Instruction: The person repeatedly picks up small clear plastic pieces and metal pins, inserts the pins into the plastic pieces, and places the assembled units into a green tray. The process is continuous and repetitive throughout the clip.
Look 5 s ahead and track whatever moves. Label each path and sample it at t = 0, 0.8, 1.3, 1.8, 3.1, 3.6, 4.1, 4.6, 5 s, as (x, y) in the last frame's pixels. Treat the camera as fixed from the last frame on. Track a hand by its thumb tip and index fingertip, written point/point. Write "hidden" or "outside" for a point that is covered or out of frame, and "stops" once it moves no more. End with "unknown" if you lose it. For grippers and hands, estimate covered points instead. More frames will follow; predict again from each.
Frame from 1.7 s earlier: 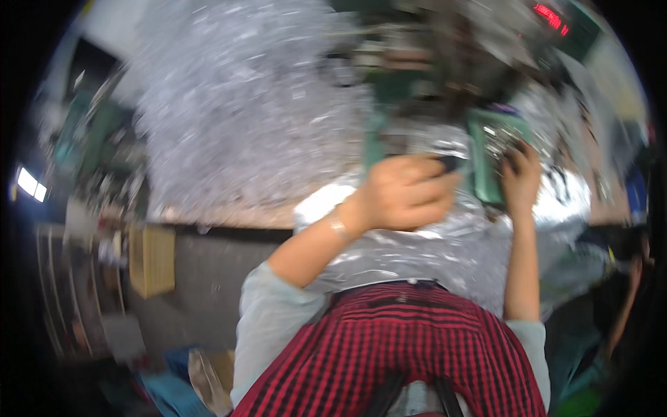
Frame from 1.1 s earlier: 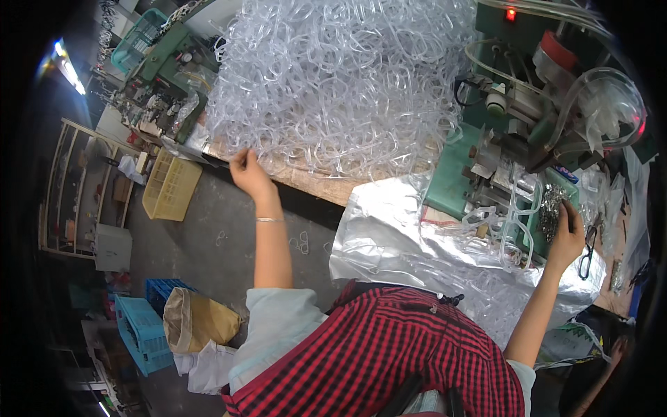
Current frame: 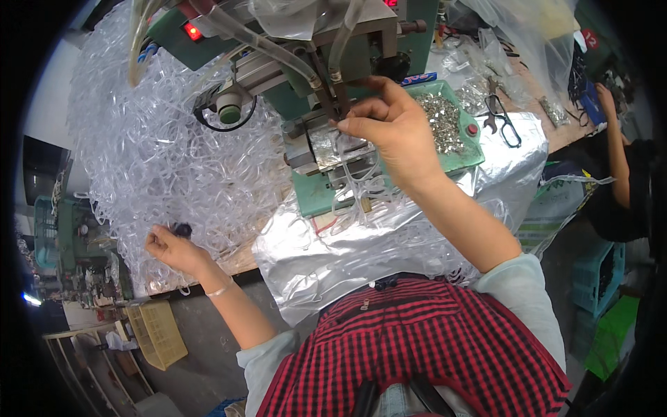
clear plastic eyeglass frame: (165, 231) (375, 185) (370, 183) (370, 183) hidden hidden hidden hidden hidden
clear plastic eyeglass frame: hidden hidden hidden (209, 201) (387, 172) (371, 182) (371, 182) (371, 182) hidden
clear plastic eyeglass frame: hidden hidden hidden hidden hidden hidden (225, 209) (266, 225) (215, 108)
left hand: (154, 230)/(157, 231) (371, 201)/(369, 196) (218, 228)/(206, 220) (205, 200)/(208, 190) (361, 168)/(381, 180) (219, 223)/(213, 217) (226, 210)/(223, 209) (264, 226)/(256, 217) (197, 127)/(194, 115)
right hand: (348, 123)/(349, 87) (442, 117)/(440, 110) (426, 113)/(425, 104) (404, 127)/(398, 114) (442, 124)/(440, 115) (430, 104)/(430, 98) (441, 125)/(441, 118) (398, 109)/(394, 98) (348, 123)/(355, 87)

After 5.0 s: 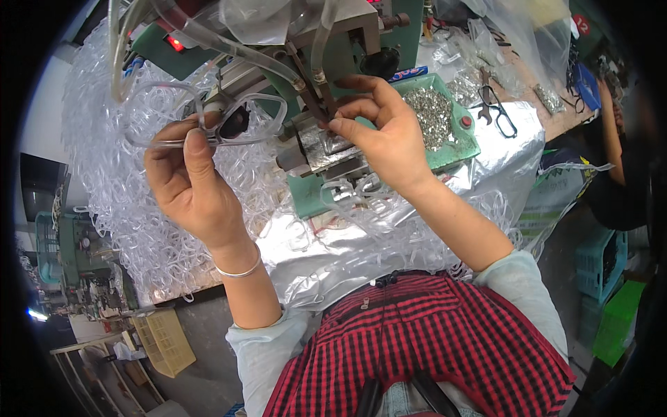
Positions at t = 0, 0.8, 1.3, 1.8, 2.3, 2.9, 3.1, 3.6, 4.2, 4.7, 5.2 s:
clear plastic eyeglass frame: (204, 118) (367, 183) (368, 180) (368, 180) hidden hidden hidden hidden hidden hidden hidden
clear plastic eyeglass frame: hidden hidden hidden (266, 212) (203, 169) (207, 113) (226, 134) (363, 180) (364, 182) (364, 182) hidden
clear plastic eyeglass frame: hidden hidden hidden hidden hidden hidden hidden hidden hidden (212, 167) (212, 126)
left hand: (186, 139)/(183, 127) (354, 194)/(355, 196) (242, 225)/(238, 218) (274, 220)/(268, 215) (191, 179)/(179, 167) (198, 135)/(190, 128) (225, 152)/(213, 146) (349, 193)/(357, 194) (214, 152)/(210, 147) (221, 162)/(217, 163) (188, 153)/(180, 139)
right hand: (337, 124)/(343, 88) (409, 128)/(408, 118) (436, 100)/(434, 92) (421, 129)/(415, 117) (340, 126)/(347, 85) (337, 127)/(350, 96) (348, 139)/(351, 99) (444, 146)/(451, 128) (421, 113)/(419, 105) (417, 130)/(413, 119) (338, 124)/(342, 87)

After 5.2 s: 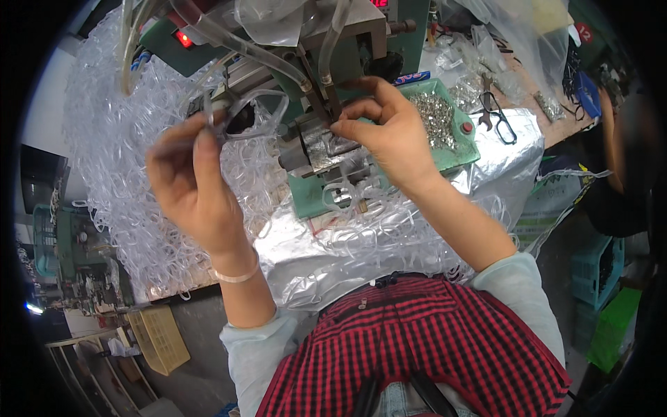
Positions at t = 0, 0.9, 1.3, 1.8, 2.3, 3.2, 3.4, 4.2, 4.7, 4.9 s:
clear plastic eyeglass frame: (217, 123) (369, 178) (368, 183) (368, 183) hidden hidden hidden hidden hidden hidden
clear plastic eyeglass frame: hidden hidden hidden (241, 161) (214, 133) (362, 183) (362, 183) (362, 183) hidden hidden
left hand: (192, 148)/(184, 135) (345, 212)/(346, 204) (237, 149)/(232, 144) (249, 160)/(245, 161) (194, 155)/(183, 143) (317, 211)/(315, 199) (156, 244)/(147, 244) (120, 193)/(115, 187) (90, 146)/(89, 146) (174, 183)/(171, 175)
right hand: (342, 125)/(346, 89) (422, 118)/(424, 106) (422, 113)/(419, 105) (404, 132)/(400, 119) (340, 127)/(346, 90) (437, 113)/(435, 104) (438, 115)/(437, 107) (371, 123)/(367, 102) (339, 131)/(343, 92) (402, 136)/(398, 114)

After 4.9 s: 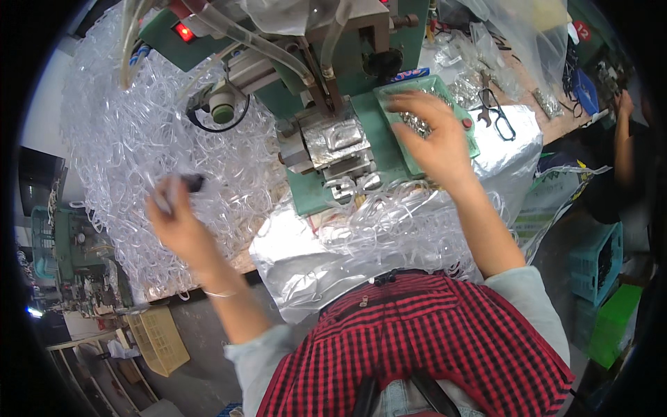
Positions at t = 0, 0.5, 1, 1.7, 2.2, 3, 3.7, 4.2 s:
clear plastic eyeglass frame: (172, 190) (368, 177) (363, 179) (363, 179) (363, 179) hidden hidden hidden
clear plastic eyeglass frame: hidden hidden hidden (290, 238) (196, 166) (361, 175) (363, 180) (363, 180)
left hand: (171, 182)/(168, 175) (358, 188)/(358, 192) (306, 230)/(301, 220) (297, 251)/(300, 238) (193, 173)/(182, 159) (353, 193)/(361, 189) (188, 237)/(184, 235) (189, 185)/(195, 186)
right hand: (402, 132)/(397, 110) (428, 114)/(431, 110) (436, 117)/(437, 110) (419, 131)/(414, 120) (344, 122)/(348, 85) (430, 119)/(432, 112) (419, 105)/(418, 96) (369, 119)/(365, 98)

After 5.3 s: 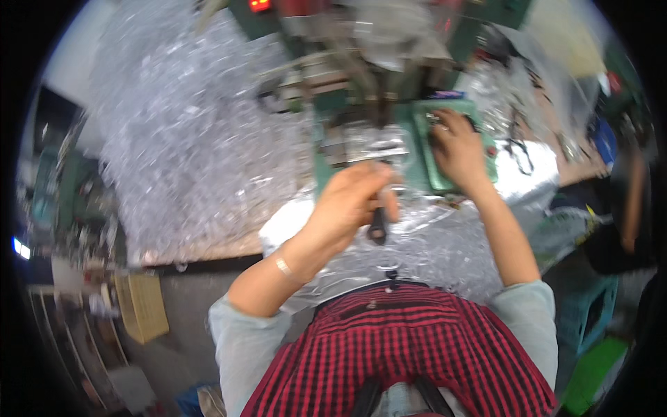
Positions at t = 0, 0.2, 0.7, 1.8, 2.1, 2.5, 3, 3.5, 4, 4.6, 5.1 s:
clear plastic eyeglass frame: (394, 177) (411, 177) (411, 177) hidden hidden hidden hidden hidden hidden hidden hidden
clear plastic eyeglass frame: hidden hidden hidden (289, 143) (264, 156) (399, 179) (396, 182) (396, 182) (396, 182) hidden hidden
clear plastic eyeglass frame: hidden hidden hidden hidden hidden hidden hidden (203, 200) (249, 177) (352, 184) (396, 180)
left hand: (386, 168)/(397, 182) (319, 188)/(317, 183) (198, 205)/(194, 208) (290, 156)/(297, 147) (270, 167)/(267, 157) (387, 165)/(402, 186) (274, 220)/(267, 211) (208, 197)/(206, 207) (236, 173)/(239, 171) (353, 187)/(349, 173) (387, 201)/(389, 198)
right hand: (444, 142)/(442, 130) (468, 133)/(469, 124) (465, 136)/(464, 126) (396, 146)/(399, 96) (464, 151)/(467, 141) (459, 136)/(464, 131) (468, 130)/(471, 121) (468, 138)/(469, 128) (395, 125)/(401, 98) (432, 135)/(431, 117) (463, 135)/(463, 129)

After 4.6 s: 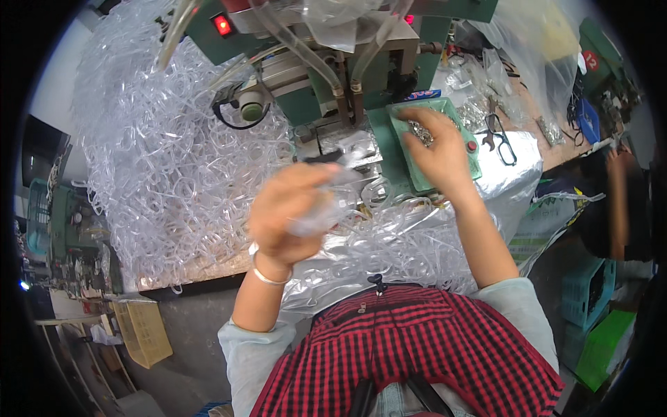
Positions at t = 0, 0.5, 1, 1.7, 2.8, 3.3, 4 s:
clear plastic eyeglass frame: (328, 198) (375, 187) (376, 190) (376, 190) hidden hidden hidden
clear plastic eyeglass frame: hidden hidden (157, 199) (206, 178) (377, 187) stops
clear plastic eyeglass frame: hidden hidden hidden hidden hidden (171, 201) (230, 184)
left hand: (331, 199)/(325, 187) (368, 208)/(370, 205) (165, 201)/(162, 198) (203, 177)/(204, 174) (381, 208)/(374, 203) (174, 202)/(169, 208) (234, 177)/(230, 178)
right hand: (409, 136)/(407, 118) (442, 132)/(441, 126) (429, 127)/(428, 118) (371, 129)/(374, 104) (438, 136)/(440, 130) (433, 129)/(432, 120) (368, 133)/(370, 105)

